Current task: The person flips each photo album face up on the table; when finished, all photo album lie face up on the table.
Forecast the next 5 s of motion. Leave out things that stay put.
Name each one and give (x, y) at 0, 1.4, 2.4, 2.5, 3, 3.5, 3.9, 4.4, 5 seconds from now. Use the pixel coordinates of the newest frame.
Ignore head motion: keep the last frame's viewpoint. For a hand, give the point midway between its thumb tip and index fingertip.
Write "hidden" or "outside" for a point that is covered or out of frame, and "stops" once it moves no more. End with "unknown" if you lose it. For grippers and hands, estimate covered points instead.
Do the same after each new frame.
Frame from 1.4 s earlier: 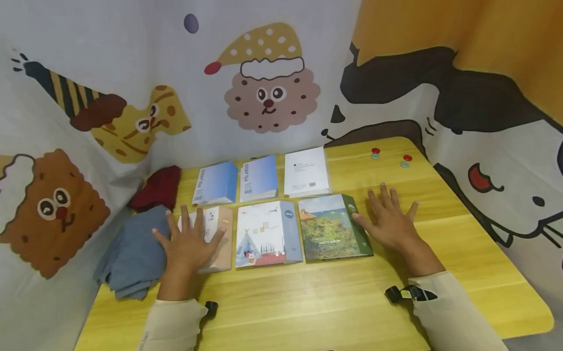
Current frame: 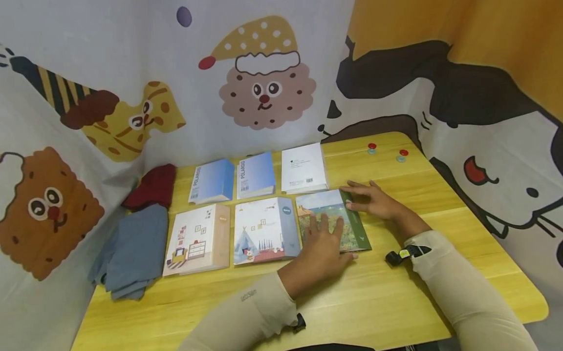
green landscape photo album: (332, 223) (345, 216) (348, 215) (343, 215) (334, 217) (337, 222) stops
left hand: (352, 236) (356, 226) (345, 225) (342, 226) (333, 227) (330, 226) (330, 229) (330, 235) (329, 235)
right hand: (346, 197) (356, 188) (351, 193) (348, 197) (343, 206) (342, 210) (339, 212) (335, 212) (333, 212)

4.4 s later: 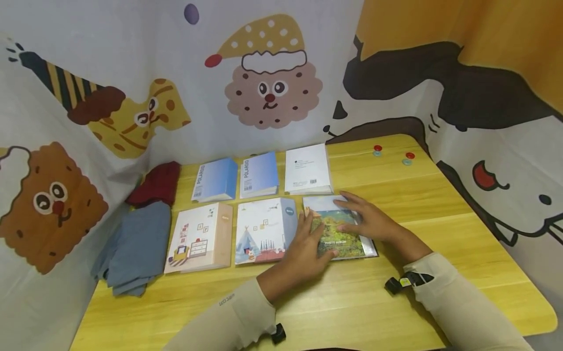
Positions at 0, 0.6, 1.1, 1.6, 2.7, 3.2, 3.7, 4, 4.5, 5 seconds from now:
photo album with tent cover and blue spine: (267, 231) (267, 231) (267, 231) (267, 231) (268, 232) (268, 232) (270, 229) (274, 225) (281, 222) (274, 224)
left hand: (333, 238) (332, 237) (331, 236) (296, 234) (289, 244) (289, 244) (287, 240) (283, 239) (275, 232) (267, 232)
right hand: (338, 214) (337, 214) (338, 211) (319, 204) (286, 213) (286, 213) (286, 210) (285, 205) (289, 200) (281, 212)

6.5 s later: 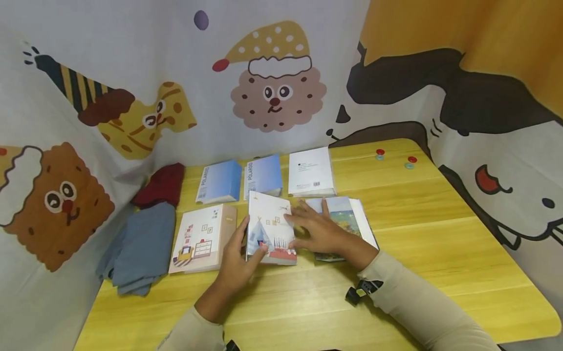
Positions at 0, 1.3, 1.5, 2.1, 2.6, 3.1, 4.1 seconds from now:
left hand: (257, 230) (264, 241) (265, 240) (239, 232) (224, 247) stops

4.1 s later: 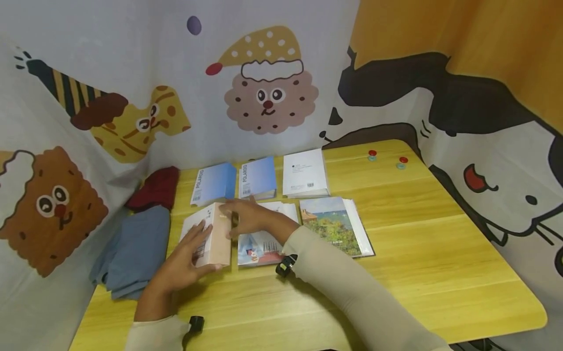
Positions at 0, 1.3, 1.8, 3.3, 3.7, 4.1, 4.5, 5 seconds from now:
left hand: (216, 247) (192, 239) (181, 230) (189, 238) (200, 220) (254, 196) (294, 190) (310, 188)
right hand: (223, 222) (206, 223) (203, 244) (292, 205) (312, 191) (327, 184) (332, 183) (327, 188)

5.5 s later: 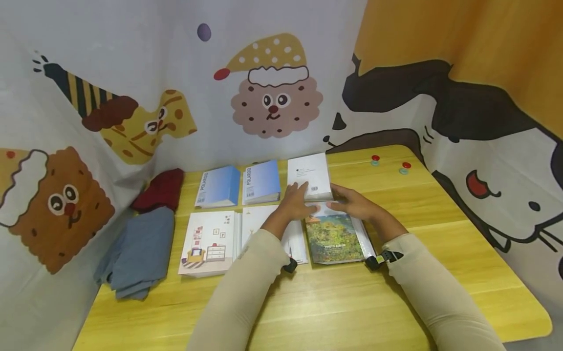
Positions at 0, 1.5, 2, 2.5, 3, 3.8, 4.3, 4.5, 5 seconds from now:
small white photo album: (310, 176) (317, 164) (308, 167) (313, 173) (319, 177) stops
left hand: (315, 193) (320, 170) (308, 169) (308, 176) (311, 182) (300, 178) (267, 180) (263, 184) (264, 188)
right hand: (328, 193) (329, 180) (321, 191) (325, 193) (330, 194) (327, 187) (285, 191) (278, 192) (274, 195)

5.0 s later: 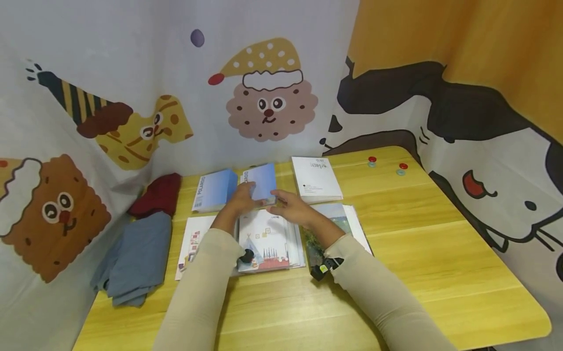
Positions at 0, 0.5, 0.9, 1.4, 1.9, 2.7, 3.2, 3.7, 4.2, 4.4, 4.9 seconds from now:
small blue Polaroid photo album: (259, 184) (262, 178) (269, 173) (262, 176) (263, 183) (266, 187) stops
left hand: (261, 192) (263, 186) (268, 185) (261, 179) (257, 181) (259, 189) (247, 181) (224, 192) (219, 196) stops
right hand: (270, 199) (271, 191) (274, 186) (274, 187) (278, 186) (280, 186) (279, 188) (255, 197) (233, 200) (226, 204) (225, 202)

